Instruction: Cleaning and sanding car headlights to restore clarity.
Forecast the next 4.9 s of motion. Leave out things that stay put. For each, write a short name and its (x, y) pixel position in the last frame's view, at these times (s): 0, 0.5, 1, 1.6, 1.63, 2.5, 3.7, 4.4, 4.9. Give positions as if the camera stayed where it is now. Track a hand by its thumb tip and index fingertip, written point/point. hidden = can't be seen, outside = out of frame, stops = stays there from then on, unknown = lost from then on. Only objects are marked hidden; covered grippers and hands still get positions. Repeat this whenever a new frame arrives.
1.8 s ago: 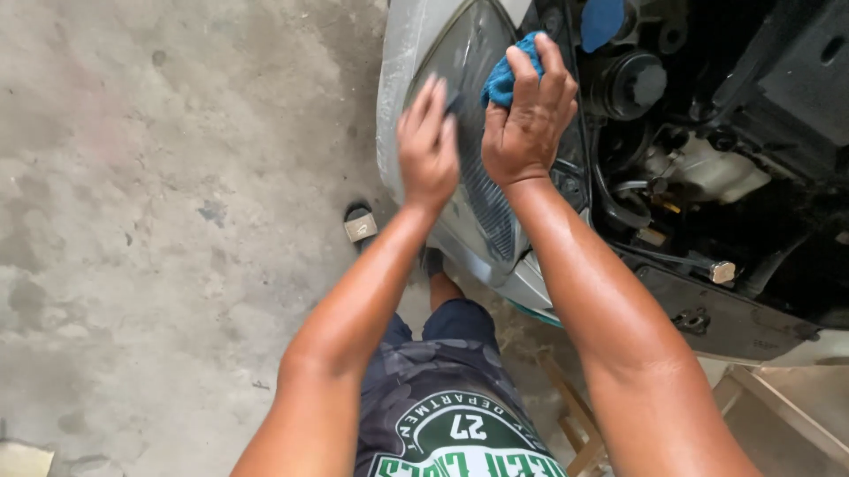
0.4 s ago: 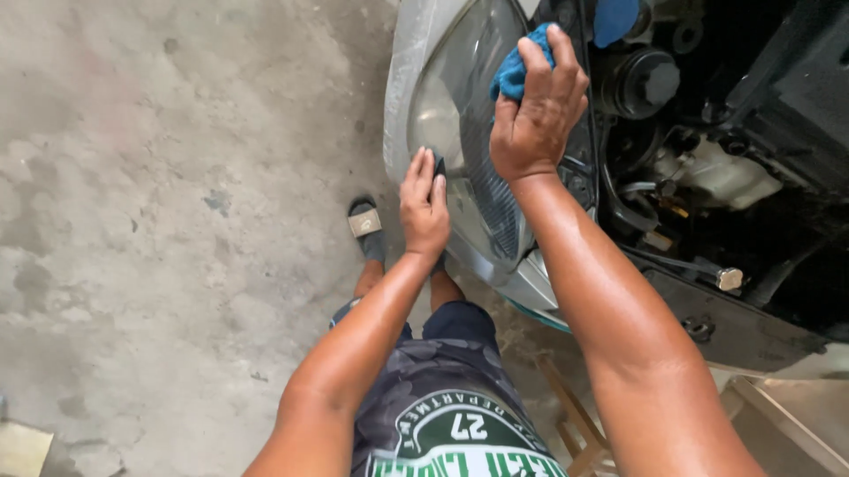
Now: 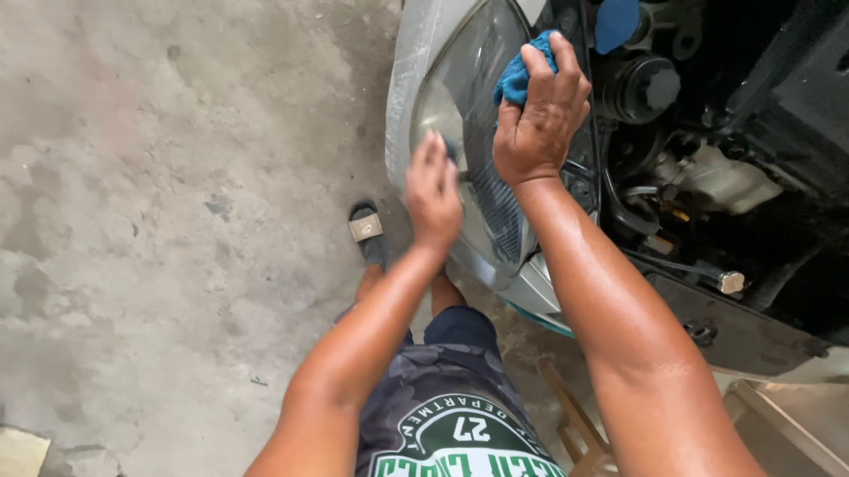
small blue cloth: (524, 70) (524, 63) (524, 60) (512, 44) (506, 34) (524, 186) (529, 162) stops
dark folded sandpaper: (447, 155) (455, 151) (431, 155) (412, 154) (411, 153) (406, 187) hidden (473, 227) (457, 220)
left hand: (451, 158)/(440, 128) (455, 155)/(443, 123) (437, 156)/(426, 128) (413, 160)/(408, 142) (411, 162)/(407, 144) (407, 194)/(400, 172) (469, 142)/(457, 120) (475, 229)/(461, 211) (460, 218)/(446, 200)
right hand: (510, 92)/(529, 42) (510, 91)/(529, 42) (511, 92)/(528, 42) (488, 89)/(482, 37) (481, 85)/(471, 33) (519, 223)/(503, 187) (517, 183)/(531, 150) stops

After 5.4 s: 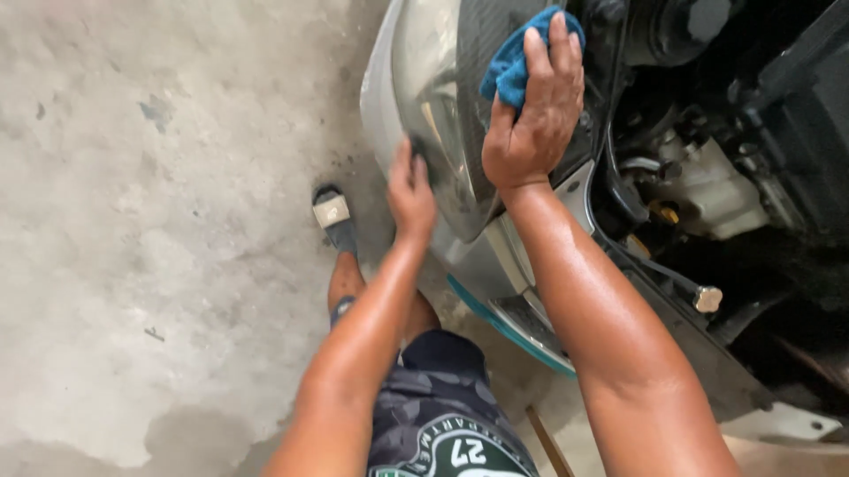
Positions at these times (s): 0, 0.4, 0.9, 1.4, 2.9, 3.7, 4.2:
small blue cloth: (523, 57) (524, 57) (521, 59) (520, 66) (469, 15) (516, 51) (522, 57)
dark folded sandpaper: (417, 151) (401, 84) (401, 71) (418, 78) (433, 188) (424, 47) (445, 35)
left hand: (421, 162)/(408, 141) (403, 104)/(392, 81) (404, 99)/(394, 72) (422, 89)/(411, 62) (448, 207)/(429, 177) (428, 84)/(415, 34) (465, 60)/(431, 8)
right hand: (506, 87)/(533, 35) (507, 84)/(534, 35) (507, 83)/(534, 37) (506, 85)/(533, 35) (433, 41)/(425, 2) (499, 85)/(510, 24) (507, 91)/(518, 38)

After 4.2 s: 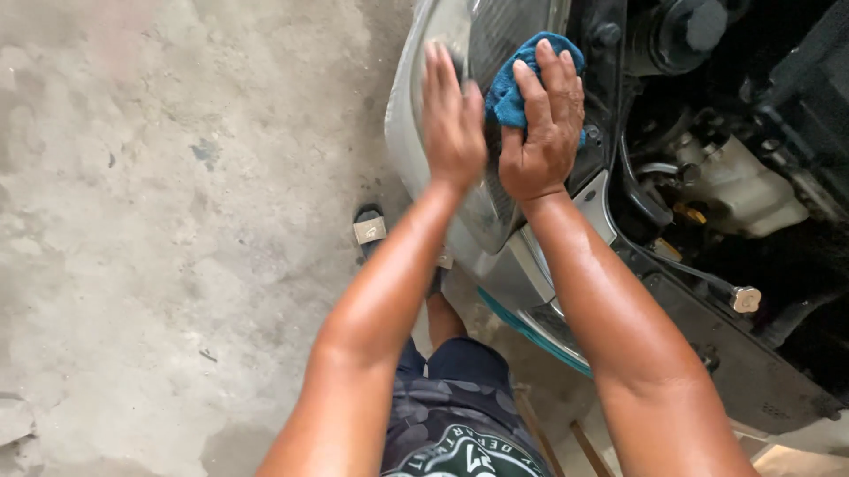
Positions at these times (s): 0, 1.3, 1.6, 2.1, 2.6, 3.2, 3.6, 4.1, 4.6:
small blue cloth: (525, 82) (541, 78) (536, 76) outside (483, 171) (439, 272) (353, 367) (399, 472) outside
dark folded sandpaper: (455, 69) hidden outside (369, 82) (310, 92) (374, 147) (383, 303) (462, 442) outside
left hand: (474, 89)/(441, 47) (489, 91)/(507, 38) (488, 21)/outside (361, 95)/(371, 72) (304, 92)/(323, 66) (365, 116)/(412, 114) (367, 271)/(396, 264) (418, 437)/(439, 420) outside
right hand: (514, 113)/(519, 67) (523, 108)/(539, 53) (518, 108)/(534, 52) outside (462, 211)/(454, 194) (475, 241)/(465, 221) (382, 324)/(400, 311) outside outside

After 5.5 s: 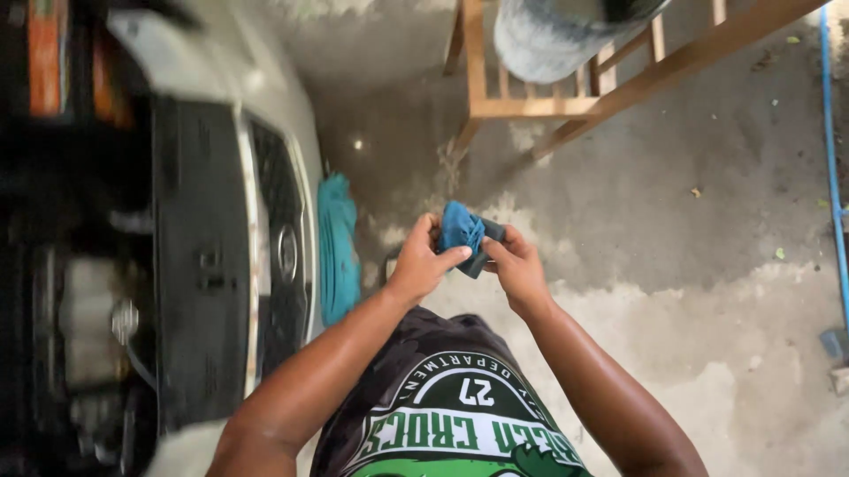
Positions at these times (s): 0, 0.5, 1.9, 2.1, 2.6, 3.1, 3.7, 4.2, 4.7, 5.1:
small blue cloth: (460, 229) (530, 54) hidden outside outside outside outside outside outside outside
dark folded sandpaper: (483, 248) (555, 79) outside outside outside outside outside outside outside outside
left hand: (467, 251)/(453, 227) (527, 77)/(522, 50) (543, 34)/(540, 41) outside outside outside outside outside outside outside
right hand: (485, 240)/(479, 231) (554, 69)/(548, 64) outside outside outside outside outside outside outside outside

